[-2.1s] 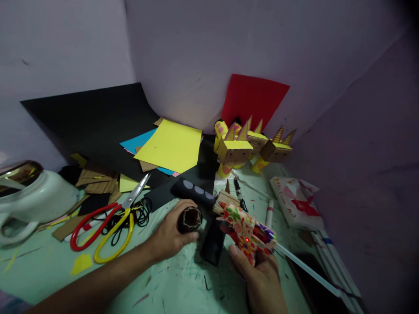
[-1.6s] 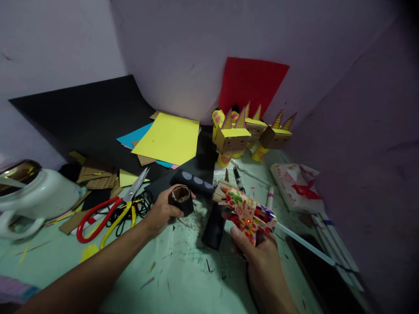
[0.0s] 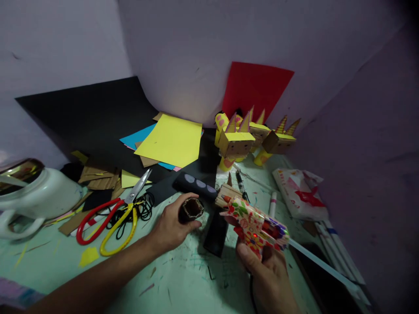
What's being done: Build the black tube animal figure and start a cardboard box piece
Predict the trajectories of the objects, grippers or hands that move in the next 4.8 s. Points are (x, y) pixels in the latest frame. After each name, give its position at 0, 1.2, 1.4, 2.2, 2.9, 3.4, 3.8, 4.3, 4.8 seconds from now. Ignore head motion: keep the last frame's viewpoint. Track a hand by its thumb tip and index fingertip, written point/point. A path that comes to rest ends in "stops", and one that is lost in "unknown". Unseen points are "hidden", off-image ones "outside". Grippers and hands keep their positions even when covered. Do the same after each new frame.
short black cardboard tube: (190, 210) (192, 206) (192, 206) (194, 208) (191, 206) (192, 208) (196, 214) stops
floral hot glue gun: (255, 224) (234, 235) (235, 237) (230, 238) (235, 235) (237, 232) (247, 231) (239, 233) (236, 236)
left hand: (198, 223)/(197, 201) (195, 214)/(194, 197) (191, 214)/(195, 197) (183, 212)/(195, 196) (182, 211)/(194, 195) (183, 212)/(195, 197) (190, 217)/(201, 204) stops
right hand: (239, 240)/(233, 224) (232, 256)/(222, 237) (230, 257)/(220, 238) (225, 259)/(222, 237) (229, 250)/(222, 237) (230, 247)/(222, 232) (238, 246)/(230, 241) (234, 248)/(231, 239) (230, 250)/(226, 239)

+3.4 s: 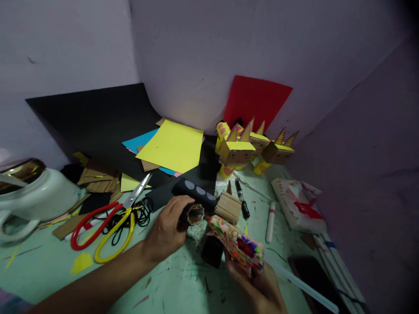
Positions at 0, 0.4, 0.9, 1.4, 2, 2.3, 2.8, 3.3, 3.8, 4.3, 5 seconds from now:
short black cardboard tube: (191, 215) (195, 221) (195, 224) (195, 224) (195, 224) (195, 224) (196, 224) (195, 225) (194, 218) stops
floral hot glue gun: (236, 242) (247, 241) (238, 243) (235, 247) (239, 243) (236, 245) (239, 242) (235, 246) (251, 240) (245, 238) (238, 242)
left hand: (182, 219)/(195, 204) (189, 225)/(201, 212) (187, 223)/(202, 211) (186, 223)/(202, 210) (186, 223)/(202, 211) (186, 223)/(202, 211) (186, 223)/(202, 210) (187, 223)/(203, 210) (187, 219)/(198, 207) (185, 221)/(195, 206) (186, 222)/(198, 208)
right hand: (230, 258)/(221, 242) (237, 258)/(229, 252) (233, 259)/(229, 250) (229, 262)/(225, 250) (234, 258)/(229, 248) (231, 262)/(228, 251) (233, 258)/(232, 248) (230, 260)/(227, 249) (242, 255)/(234, 238) (237, 255)/(233, 234) (233, 258)/(228, 252)

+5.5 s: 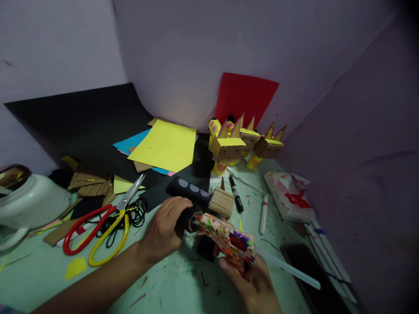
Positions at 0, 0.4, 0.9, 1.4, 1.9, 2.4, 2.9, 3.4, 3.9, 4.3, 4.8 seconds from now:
short black cardboard tube: (189, 220) (189, 219) (189, 219) (189, 219) (190, 219) (190, 219) (185, 214) (184, 211) (176, 204) (171, 202) (164, 198)
floral hot glue gun: (228, 238) (230, 236) (229, 237) (229, 236) (233, 233) (234, 233) (227, 240) (224, 242) (256, 224) (252, 196) (241, 192)
left hand: (180, 220)/(194, 208) (183, 220)/(193, 208) (181, 220)/(193, 208) (183, 220)/(194, 208) (183, 219)/(194, 207) (184, 220)/(193, 207) (181, 215)/(187, 201) (180, 212)/(186, 199) (183, 210)/(178, 193) (180, 207)/(171, 193) (177, 201)/(168, 189)
right hand: (222, 256)/(218, 247) (226, 252)/(221, 247) (223, 254)/(221, 245) (224, 253)/(223, 246) (227, 249)/(222, 243) (228, 248)/(224, 241) (224, 256)/(221, 248) (219, 257)/(217, 253) (246, 242)/(234, 232) (248, 197)/(246, 202) (244, 195)/(251, 211)

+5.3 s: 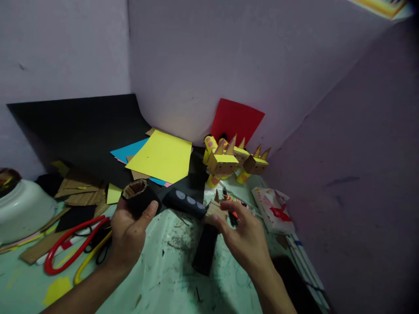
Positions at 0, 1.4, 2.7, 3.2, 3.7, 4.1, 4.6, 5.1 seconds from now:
short black cardboard tube: (140, 198) (179, 231) (177, 225) (174, 224) (177, 223) (177, 220) (176, 222) (176, 217)
spotted black tube animal figure with cardboard head: (201, 208) (230, 232) (234, 228) (237, 224) (239, 225) (240, 226) (240, 228) (235, 227)
left hand: (157, 197)/(146, 184) (174, 245)/(183, 224) (179, 237)/(179, 214) (175, 229)/(183, 215) (185, 241)/(183, 212) (183, 234)/(182, 211) (182, 238)/(180, 213) (179, 230)/(178, 207)
right hand: (214, 216)/(219, 208) (216, 239)/(223, 212) (218, 231)/(231, 216) (222, 227)/(235, 215) (223, 229)/(237, 217) (225, 230)/(238, 219) (224, 231)/(236, 217) (221, 231)/(233, 217)

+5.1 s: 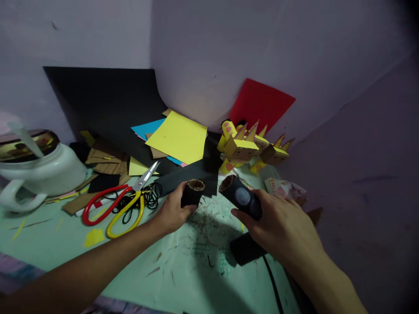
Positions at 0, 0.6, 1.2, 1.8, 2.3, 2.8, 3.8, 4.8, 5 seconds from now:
short black cardboard tube: (192, 193) (193, 199) (193, 198) (192, 198) (190, 199) (192, 198) (184, 194) (184, 198) (186, 198)
spotted black tube animal figure with cardboard head: (254, 207) (236, 204) (226, 199) (221, 198) (219, 198) (220, 198) (224, 192) (202, 204) (199, 192)
left hand: (196, 205)/(194, 185) (190, 212)/(194, 197) (190, 213)/(192, 195) (190, 213)/(193, 195) (190, 210)/(193, 192) (194, 207)/(196, 192) (199, 198)/(192, 180) (191, 211)/(194, 191) (191, 211)/(193, 193)
right hand: (238, 209)/(250, 199) (226, 206)/(233, 199) (217, 201)/(223, 185) (212, 201)/(219, 181) (207, 200)/(214, 182) (207, 200)/(218, 174) (234, 216)/(236, 204) (193, 213)/(193, 181) (188, 197)/(191, 173)

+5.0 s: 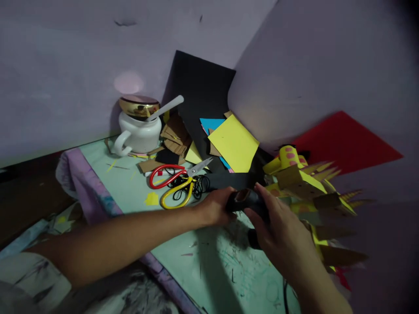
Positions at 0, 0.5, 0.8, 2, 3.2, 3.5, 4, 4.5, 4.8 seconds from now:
short black cardboard tube: (232, 203) (231, 203) (231, 202) (231, 202) (234, 214) (231, 208) stops
spotted black tube animal figure with cardboard head: (262, 208) (262, 203) (255, 201) (267, 215) (278, 230) (275, 229) (263, 212) stops
left hand: (234, 217)/(241, 201) (233, 216)/(239, 201) (235, 215)/(238, 199) (234, 218)/(239, 196) (231, 226)/(245, 209) (232, 228)/(243, 215) (233, 225)/(240, 212) stops
right hand: (249, 207)/(255, 184) (251, 203)/(256, 187) (247, 200)/(254, 182) (269, 248)/(279, 235) outside (263, 235)/(281, 204) (255, 214)/(261, 194) stops

